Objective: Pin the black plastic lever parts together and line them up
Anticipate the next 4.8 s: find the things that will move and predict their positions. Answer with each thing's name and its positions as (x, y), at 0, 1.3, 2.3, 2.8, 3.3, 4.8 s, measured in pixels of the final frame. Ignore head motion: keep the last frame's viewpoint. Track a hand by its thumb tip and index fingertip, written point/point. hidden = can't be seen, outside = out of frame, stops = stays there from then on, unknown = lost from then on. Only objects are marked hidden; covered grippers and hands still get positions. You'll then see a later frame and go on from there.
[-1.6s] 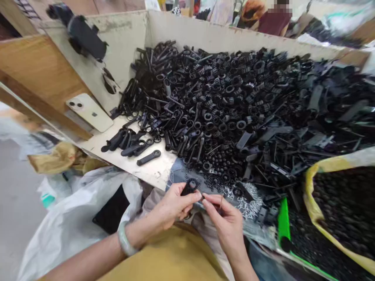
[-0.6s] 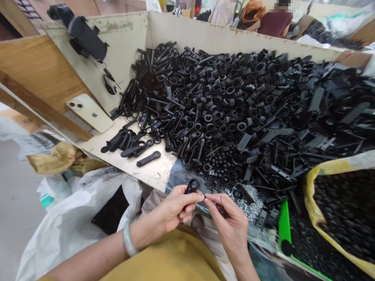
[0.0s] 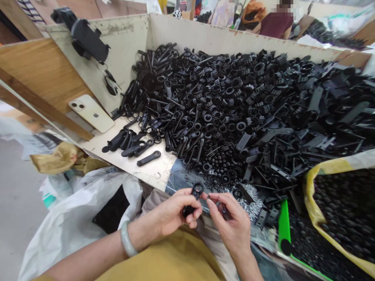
black plastic ring-ended lever: (193, 197) (193, 192) (193, 190) (192, 190) (191, 190) (185, 189)
thin metal pick tool: (221, 208) (207, 209) (198, 199) (197, 201) hidden (207, 176)
left hand: (203, 205)/(200, 199) (197, 197)/(198, 199) (195, 193)/(197, 197) (194, 193)/(195, 196) (193, 192)/(194, 198) (194, 185)/(191, 184)
right hand: (211, 200)/(209, 198) (203, 202)/(194, 196) (206, 205)/(194, 195) (205, 206)/(193, 196) (202, 208)/(190, 202) (210, 179)/(204, 176)

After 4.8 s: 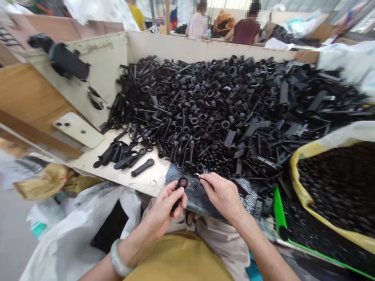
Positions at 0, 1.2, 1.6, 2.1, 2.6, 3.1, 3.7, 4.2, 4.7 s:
black plastic ring-ended lever: (179, 193) (178, 190) (186, 184) (188, 191) (186, 183) (190, 182) (198, 195) (174, 189) (138, 159)
flat black plastic cover plate: hidden (214, 163) (205, 185) (208, 201) (196, 195) (197, 190) (194, 202) (169, 194) (154, 182)
thin metal pick tool: (200, 177) hidden (223, 187) hidden hidden hidden (208, 186) (189, 183) (205, 146)
left hand: (187, 188)/(185, 188) (188, 185)/(185, 184) (199, 185)/(194, 178) (196, 186)/(195, 184) (192, 183)/(192, 176) (197, 184)/(202, 180) (206, 207)/(212, 197) (177, 195)/(181, 188) (138, 164)/(140, 158)
right hand: (203, 179)/(198, 178) (218, 161)/(214, 163) (213, 186)/(212, 183) (212, 207)/(207, 197) (197, 201)/(195, 190) (198, 194)/(196, 188) (196, 192)/(193, 194) (173, 186)/(176, 190) (206, 150)/(202, 148)

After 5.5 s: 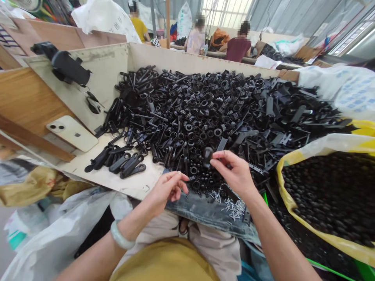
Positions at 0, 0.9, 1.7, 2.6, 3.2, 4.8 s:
black plastic ring-ended lever: (207, 158) (170, 206) (182, 208) (183, 213) (180, 212) hidden
thin metal pick tool: (229, 165) (211, 199) (214, 219) (206, 223) (202, 211) (202, 211)
small round black plastic insert: hidden hidden (194, 210) (187, 211) (185, 207) hidden
left hand: (185, 172)/(189, 180) (179, 200)/(179, 195) (188, 212)/(192, 204) (189, 216)/(190, 221) (184, 218)/(186, 207) unknown
right hand: (211, 160)/(210, 160) (198, 195)/(198, 197) (199, 208)/(193, 202) (193, 215)/(188, 210) (188, 209)/(186, 202) (189, 207)/(186, 206)

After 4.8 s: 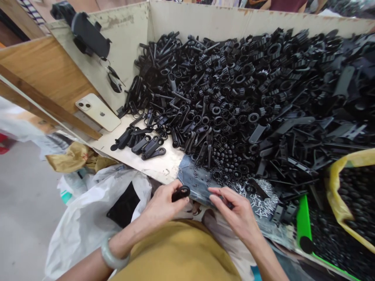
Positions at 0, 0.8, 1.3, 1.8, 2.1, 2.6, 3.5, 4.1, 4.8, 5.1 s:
black plastic ring-ended lever: hidden (199, 176) (192, 177) (193, 185) (194, 186) (196, 187) (195, 183) (199, 188) (205, 188) (206, 187)
thin metal pick tool: (226, 202) (230, 192) (230, 191) (225, 200) (227, 200) (231, 205) (229, 201) (229, 203) (223, 200) (225, 200)
right hand: (212, 196)/(207, 194) (217, 184)/(213, 185) (213, 184)/(211, 183) (210, 193)/(206, 195) (212, 193)/(207, 194) (217, 199)/(214, 182) (215, 193)/(211, 189) (218, 194)/(215, 189) (215, 191)/(210, 186) (215, 191)/(211, 188)

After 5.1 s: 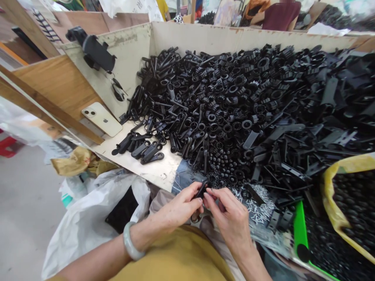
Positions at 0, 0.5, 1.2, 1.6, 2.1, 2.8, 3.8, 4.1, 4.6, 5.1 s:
black plastic ring-ended lever: (201, 191) (195, 187) (196, 186) (195, 187) (199, 188) (200, 188) (196, 182) (197, 183) (196, 185) (195, 181)
thin metal pick tool: (219, 204) hidden hidden hidden hidden hidden (201, 187) (201, 187) (200, 189) (202, 187)
left hand: (205, 202)/(207, 194) (199, 190)/(201, 191) (199, 188)/(202, 188) (200, 190)/(200, 193) (198, 190)/(201, 186) (204, 190)/(205, 187) (205, 184)/(200, 186) (207, 184)/(202, 185) (207, 185)/(201, 187) (205, 182)/(201, 182)
right hand: (209, 195)/(205, 192) (209, 203)/(199, 188) (212, 201)/(199, 190) (213, 204)/(199, 191) (212, 206)/(204, 194) (211, 207)/(201, 191) (212, 201)/(199, 185) (212, 200)/(200, 185) (210, 202)/(201, 188) (208, 191)/(197, 185)

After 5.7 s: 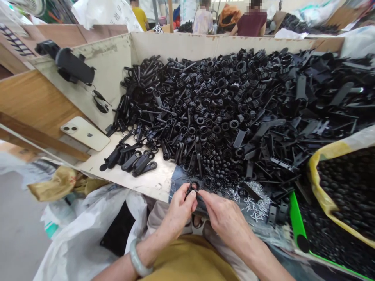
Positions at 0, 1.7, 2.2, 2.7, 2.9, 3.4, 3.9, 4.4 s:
black plastic ring-ended lever: (192, 190) hidden hidden (179, 187) (190, 189) (191, 180) (188, 188) (193, 186)
flat black plastic cover plate: hidden hidden hidden hidden hidden (238, 140) (243, 139) (196, 199)
thin metal pick tool: (198, 193) hidden hidden hidden hidden (234, 132) (251, 143) hidden

